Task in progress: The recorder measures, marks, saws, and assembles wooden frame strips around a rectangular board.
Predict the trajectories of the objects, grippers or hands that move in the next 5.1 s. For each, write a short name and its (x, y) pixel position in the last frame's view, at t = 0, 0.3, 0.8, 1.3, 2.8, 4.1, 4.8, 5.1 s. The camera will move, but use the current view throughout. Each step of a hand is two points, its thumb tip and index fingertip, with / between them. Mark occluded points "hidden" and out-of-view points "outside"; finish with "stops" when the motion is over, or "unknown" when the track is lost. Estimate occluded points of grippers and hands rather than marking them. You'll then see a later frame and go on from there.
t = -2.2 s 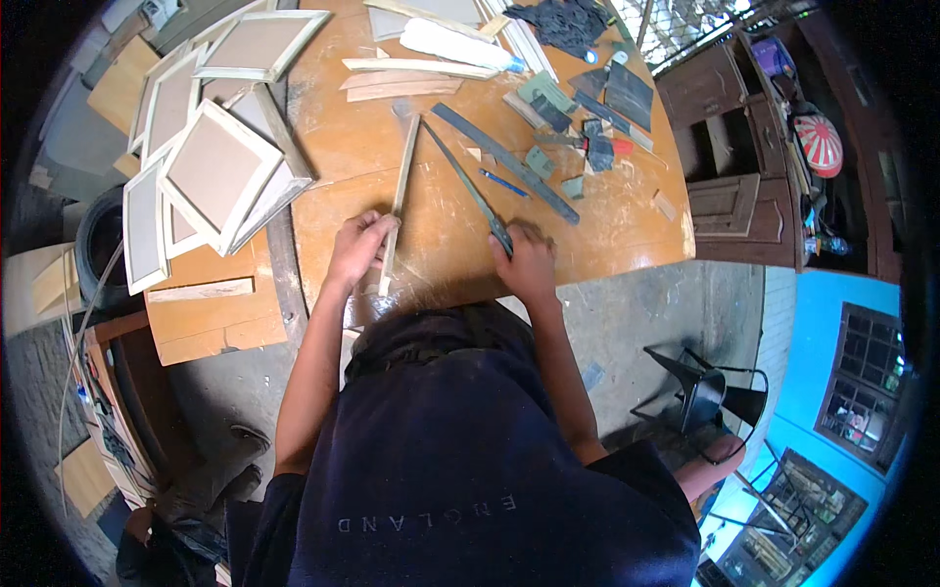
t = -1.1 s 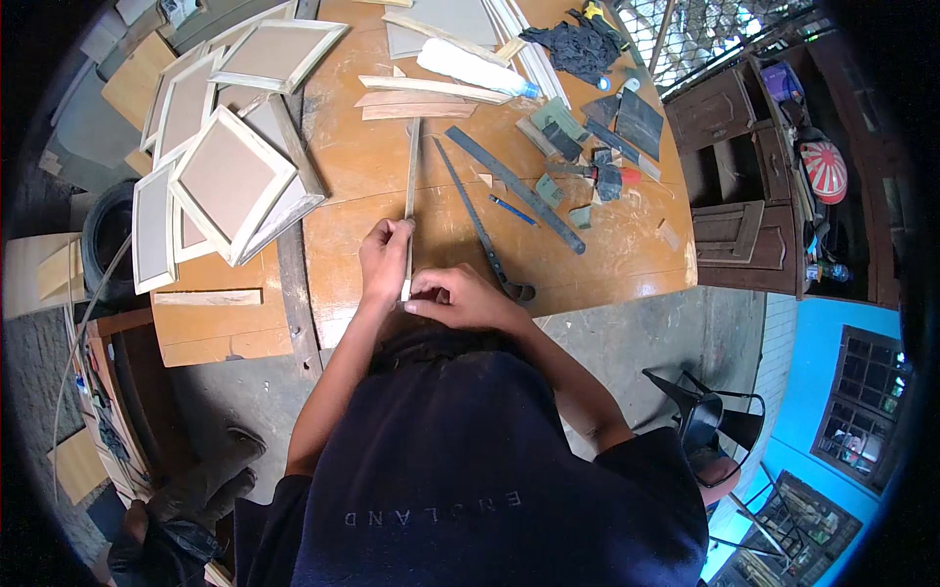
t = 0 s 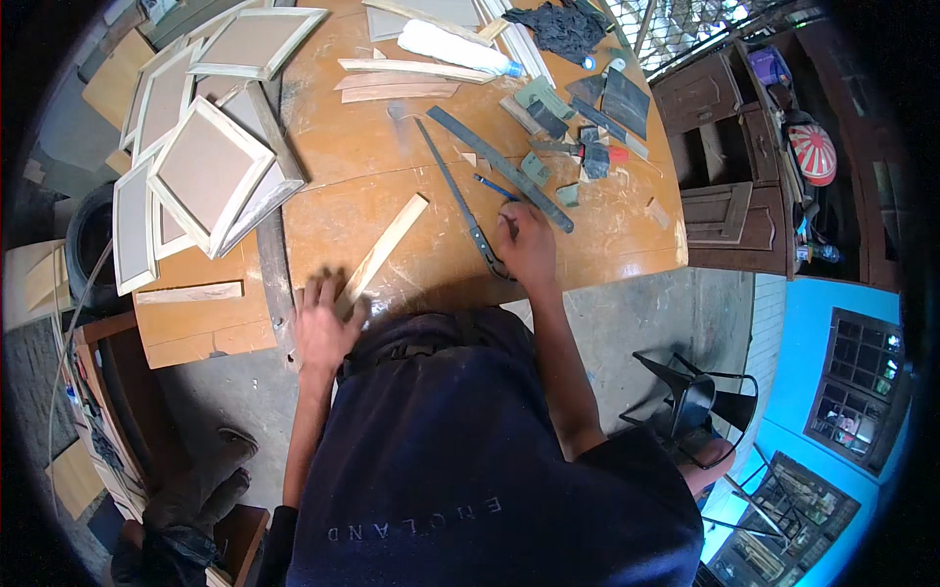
steel ruler: (502, 164) (502, 164) (504, 162) (436, 215) (408, 201) (402, 205) stops
left hand: (359, 303)/(338, 275) (394, 259)/(378, 226) (386, 256)/(372, 232) (387, 251)/(370, 226) (383, 253)/(380, 187) (392, 243)/(388, 183) stops
right hand: (503, 222)/(505, 212) (499, 200)/(505, 185) (522, 189)/(531, 179) (471, 244)/(474, 242) (438, 265)/(448, 234) stops

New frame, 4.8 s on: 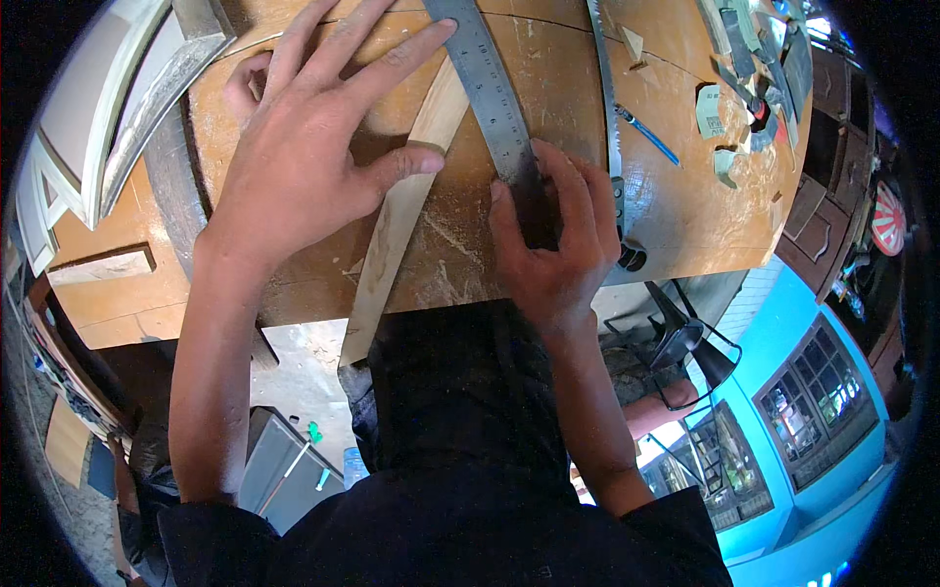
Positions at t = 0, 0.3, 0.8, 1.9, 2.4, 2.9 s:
steel ruler: (501, 117) (503, 124) (505, 130) (508, 137) (511, 144) (511, 144)
blue pencil: (648, 135) (648, 135) (648, 135) (648, 135) (649, 136) (719, 88)
right hand: (508, 189)/(543, 145) (498, 194)/(541, 148) (499, 192)/(541, 144) (516, 186)/(555, 147) (661, 161)/(676, 141) (691, 135)/(703, 120)

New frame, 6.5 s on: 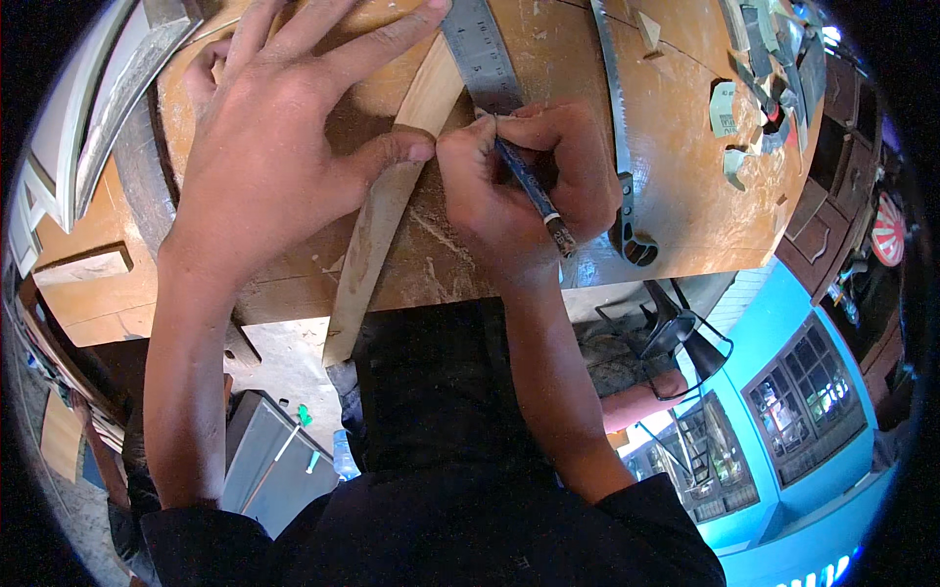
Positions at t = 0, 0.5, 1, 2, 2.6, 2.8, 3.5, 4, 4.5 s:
light wooden strip: hidden (371, 220) (384, 140) (344, 322) (384, 328) (379, 330) (379, 347) (386, 363) (386, 369)
narrow hand saw with dark handle: (620, 129) (620, 129) (620, 129) (630, 121) (387, 264) (377, 253) (372, 249) (373, 251) (370, 241)
steel ruler: hidden (485, 64) (552, 43) stops
blue pencil: (530, 188) (574, 146) (718, 78) (682, 145) stops
right hand: (461, 126)/(506, 138) (503, 67)/(540, 89) (670, 35)/(668, 68) (596, 195)/(618, 187) (454, 313)/(457, 299) (448, 306)/(451, 293) (438, 303)/(445, 287) stops

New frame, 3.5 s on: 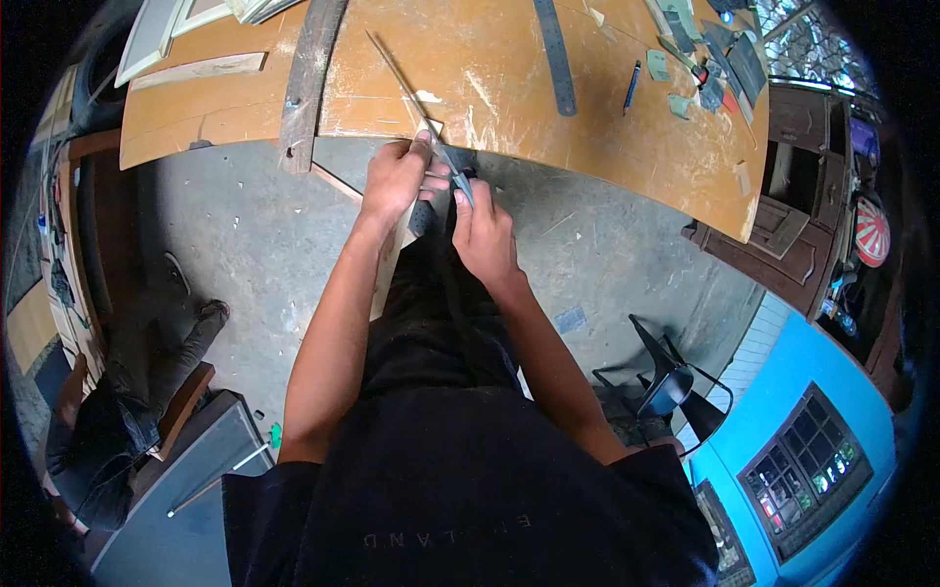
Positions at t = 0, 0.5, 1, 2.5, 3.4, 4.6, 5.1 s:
light wooden strip: (397, 238) (398, 251) (396, 261) (435, 131) stops
narrow hand saw with dark handle: (427, 123) (428, 127) (426, 124) (434, 132) (451, 167) (447, 174) (460, 187)
right hand: (459, 196)/(467, 188) (459, 200)/(466, 194) (457, 201)/(464, 192) (460, 204)/(469, 205) (472, 239)/(480, 239) (467, 247)/(478, 244) (474, 256)/(487, 259)

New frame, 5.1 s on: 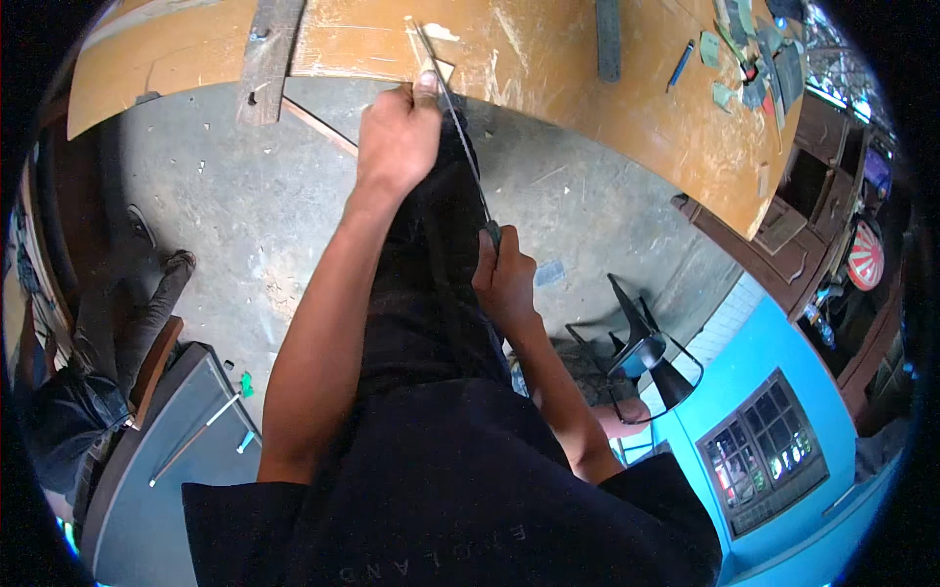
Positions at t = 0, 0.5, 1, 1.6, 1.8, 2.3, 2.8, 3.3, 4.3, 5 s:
light wooden strip: (442, 70) (444, 70) (389, 186) (445, 66) (446, 64) (449, 62) (445, 62) (443, 66) (447, 65) (454, 65)
narrow hand saw with dark handle: (461, 139) (453, 104) (442, 79) (467, 142) (458, 115) (480, 175) (464, 130) (497, 220) (453, 97) (489, 180)
left hand: (424, 75)/(420, 114) (430, 73)/(423, 113) (423, 72)/(440, 112) (426, 67)/(423, 105) (423, 66)/(422, 101) (426, 62)/(419, 109) (423, 64)/(418, 97) (425, 67)/(421, 101) stops
right hand: (472, 222)/(486, 226) (466, 191)/(476, 192) (458, 161)/(468, 174) (500, 230)/(484, 260) (490, 194)/(484, 235) (504, 250)/(497, 287) (493, 211)/(483, 251) (526, 286)/(523, 322) (482, 191)/(480, 233) (509, 263)/(501, 300)

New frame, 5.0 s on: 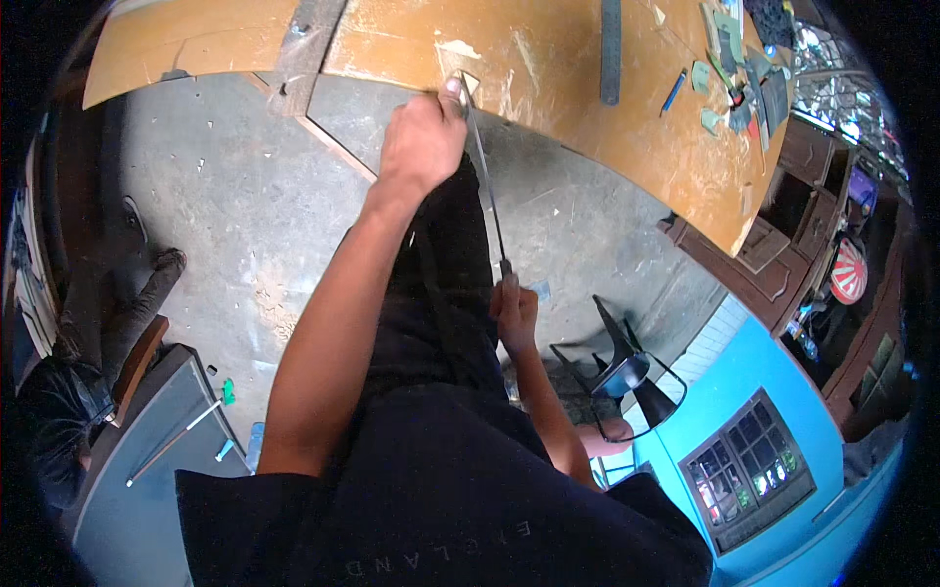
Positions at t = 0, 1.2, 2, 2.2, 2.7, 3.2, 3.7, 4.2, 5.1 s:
narrow hand saw with dark handle: (491, 194) (473, 128) (463, 84) (488, 199) (491, 195) (477, 169) (475, 158) (471, 119) (468, 73)
right hand: (506, 273)/(496, 309) (494, 209)/(490, 247) (482, 171)/(474, 202) (503, 269)/(498, 305) (506, 270)/(502, 308) (493, 248)/(494, 284) (488, 237)/(481, 276) (485, 208)/(483, 245) (479, 152)/(480, 190)

